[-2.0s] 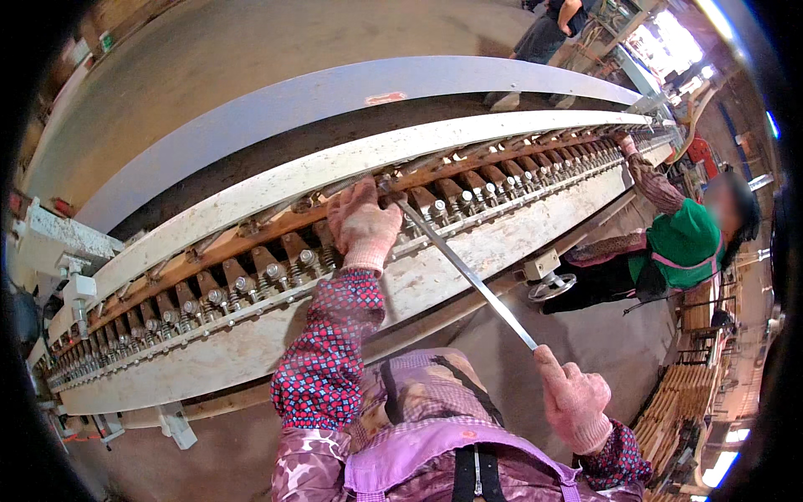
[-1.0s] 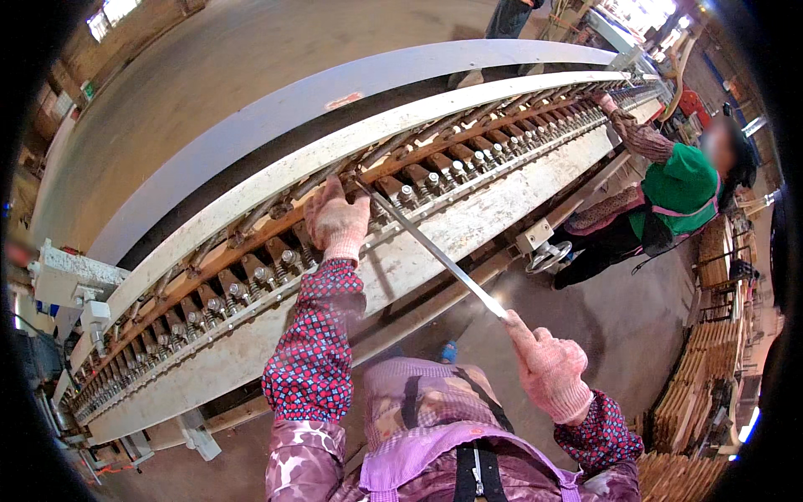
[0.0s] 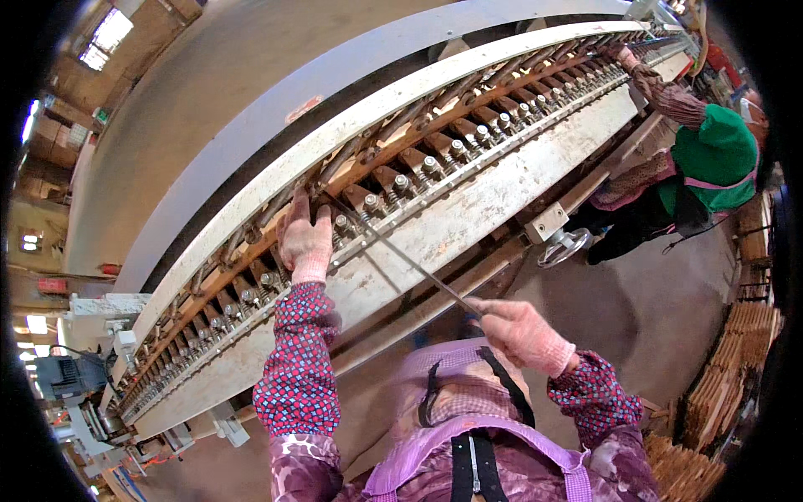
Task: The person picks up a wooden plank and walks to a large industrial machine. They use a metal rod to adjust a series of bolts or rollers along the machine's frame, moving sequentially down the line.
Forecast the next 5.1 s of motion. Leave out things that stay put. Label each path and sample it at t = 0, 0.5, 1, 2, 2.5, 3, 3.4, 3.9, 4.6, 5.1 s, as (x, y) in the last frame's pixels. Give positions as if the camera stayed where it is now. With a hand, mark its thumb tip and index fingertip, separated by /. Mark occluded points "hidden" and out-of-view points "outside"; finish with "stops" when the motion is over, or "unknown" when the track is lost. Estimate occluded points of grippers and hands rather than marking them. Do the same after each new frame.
long flat metal rod: (412, 264) (417, 263) (412, 271) (392, 281) (409, 271) (386, 277) (410, 279) (410, 285) (403, 267) (418, 266)
left hand: (325, 209)/(299, 189) (314, 212)/(285, 199) (311, 218)/(284, 201) (311, 211)/(284, 197) (315, 207)/(287, 193) (325, 204)/(295, 187) stops
right hand: (486, 322)/(469, 308) (499, 319)/(477, 310) (500, 338)/(480, 326) (459, 350)/(440, 340) (489, 344)/(469, 321) (432, 348)/(418, 331) (484, 346)/(464, 330) (471, 369)/(463, 335) (473, 342)/(464, 313) (502, 335)/(491, 308)

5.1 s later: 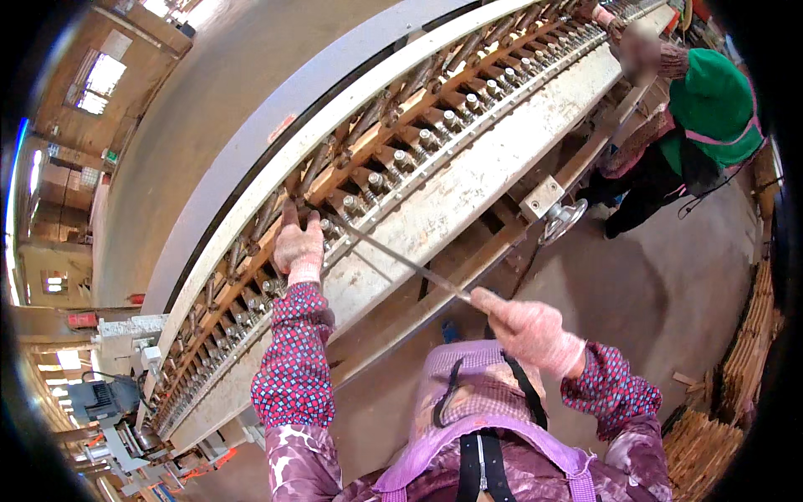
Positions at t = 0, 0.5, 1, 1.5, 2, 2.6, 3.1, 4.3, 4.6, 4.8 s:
long flat metal rod: (399, 259) (404, 271) (383, 269) (404, 259) (403, 258) (396, 256) (396, 258) (396, 248) (389, 249) (396, 248)
right hand: (493, 321)/(477, 293) (477, 328)/(460, 299) (445, 333)/(434, 299) (483, 306)/(463, 280) (484, 313)/(464, 283) (483, 311)/(465, 283) (465, 307)/(448, 279) (480, 299)/(463, 268) (471, 307)/(456, 274) (486, 303)/(469, 270)

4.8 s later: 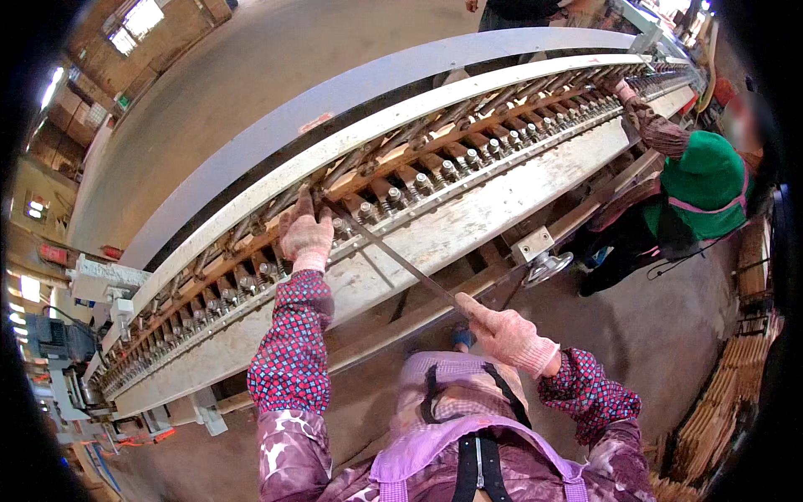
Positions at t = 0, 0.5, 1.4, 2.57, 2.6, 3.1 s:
long flat metal rod: (399, 260) (393, 260) (409, 284) (455, 254) stops
left hand: (328, 209)/(305, 194) (322, 207)/(300, 193) (319, 210)/(295, 193) (371, 182)/(340, 167) (371, 182)/(340, 167) (358, 181)/(333, 165)
right hand: (471, 326)/(461, 294) (461, 327)/(451, 295) (476, 353)/(459, 325) (518, 347)/(513, 316) (519, 349)/(515, 318) (518, 331)/(511, 314)

